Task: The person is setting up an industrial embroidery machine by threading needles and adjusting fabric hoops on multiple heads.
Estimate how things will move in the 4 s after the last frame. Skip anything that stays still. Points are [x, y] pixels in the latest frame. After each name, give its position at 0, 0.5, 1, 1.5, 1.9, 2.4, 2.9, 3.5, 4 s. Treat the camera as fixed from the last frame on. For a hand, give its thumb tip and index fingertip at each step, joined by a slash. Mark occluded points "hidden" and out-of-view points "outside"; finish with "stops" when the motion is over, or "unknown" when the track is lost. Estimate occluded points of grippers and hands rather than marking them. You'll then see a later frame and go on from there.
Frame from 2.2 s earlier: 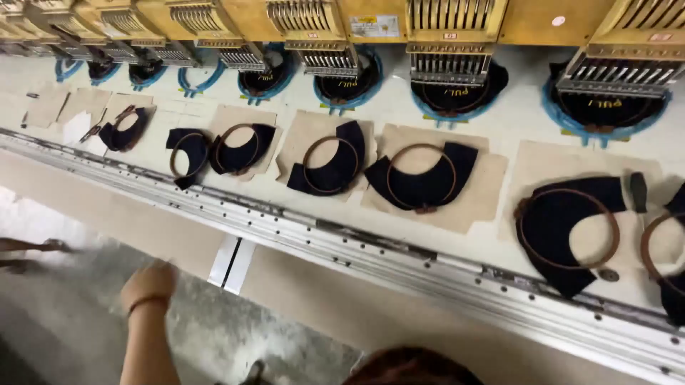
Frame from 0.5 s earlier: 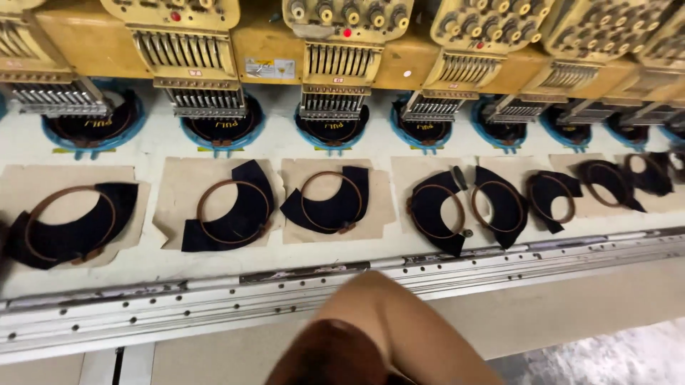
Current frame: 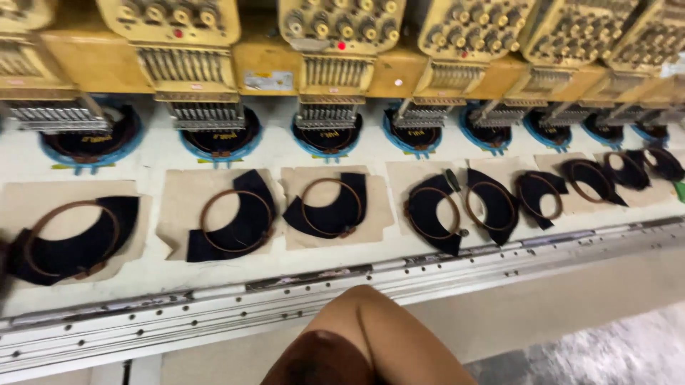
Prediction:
thin embroidery thread: hidden hidden hidden [345, 138] [337, 108] [336, 108] [333, 108] [331, 139] [334, 131]

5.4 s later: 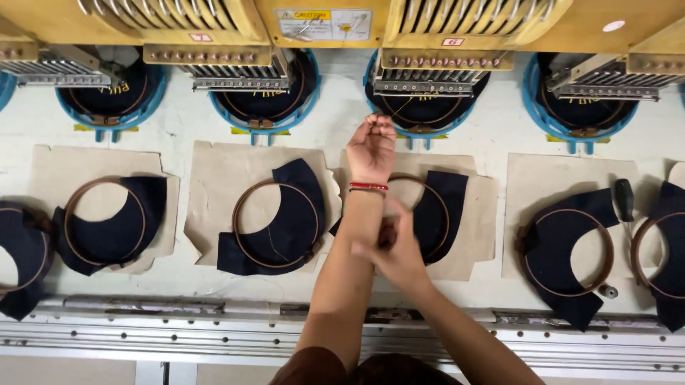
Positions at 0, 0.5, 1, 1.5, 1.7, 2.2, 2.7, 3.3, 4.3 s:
thin embroidery thread: [394, 109] [427, 119] [417, 118] [420, 117] [423, 96] stops
left hand: [371, 119]/[372, 120] [420, 182]/[423, 177] [416, 155]/[431, 150] [406, 109]/[411, 109] [405, 100]/[415, 96] [408, 100]/[416, 91] [409, 101]/[411, 101] [409, 100]/[416, 94] [411, 101]/[415, 97]
right hand: [355, 239]/[390, 195] [437, 143]/[427, 140] [427, 186]/[420, 180] [428, 120]/[427, 116] [430, 98]/[432, 96] [428, 97]/[426, 104] stops

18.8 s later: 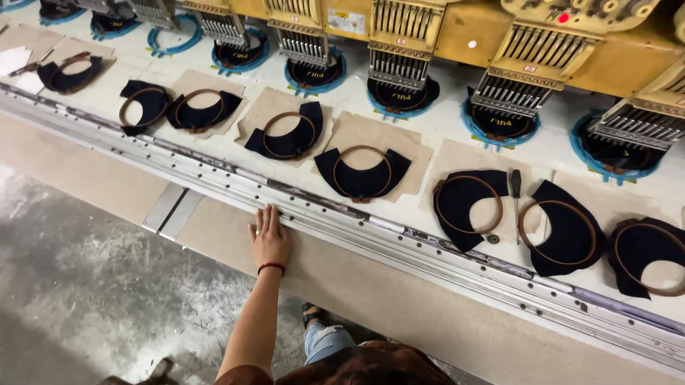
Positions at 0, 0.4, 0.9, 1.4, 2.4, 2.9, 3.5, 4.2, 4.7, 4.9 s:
thin embroidery thread: hidden hidden hidden hidden [388, 64] [393, 64] [396, 61] [383, 66] [389, 93] [395, 91]
left hand: [281, 226]/[276, 205] [275, 223]/[276, 207] [292, 121]/[297, 112] [380, 10]/[384, 11] [384, 60]/[382, 79] [386, 70]/[393, 72] [391, 69]/[396, 71] [386, 75]/[388, 82] [382, 99]/[387, 104] [388, 102]/[394, 103]

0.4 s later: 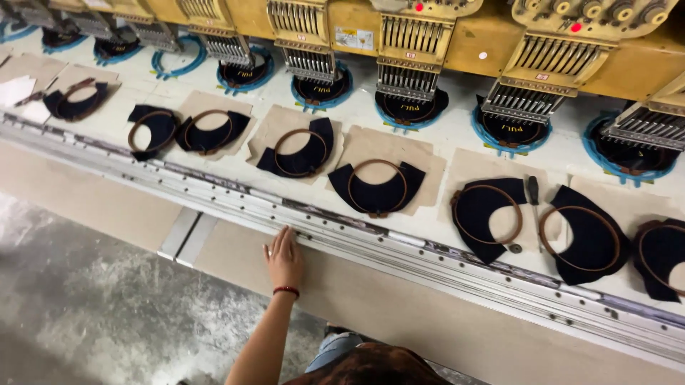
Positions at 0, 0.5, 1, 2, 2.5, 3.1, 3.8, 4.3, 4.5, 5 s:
thin embroidery thread: hidden hidden hidden [400, 80] [404, 79] [407, 76] [394, 82] [400, 107] [405, 105] [405, 102]
left hand: [294, 244]/[293, 228] [309, 143]/[314, 134] [392, 29]/[397, 30] [396, 76]/[394, 95] [396, 85]/[403, 87] [401, 84]/[406, 85] [396, 90]/[399, 97] [392, 113]/[397, 118] [398, 115]/[404, 116] [400, 109]/[403, 111]

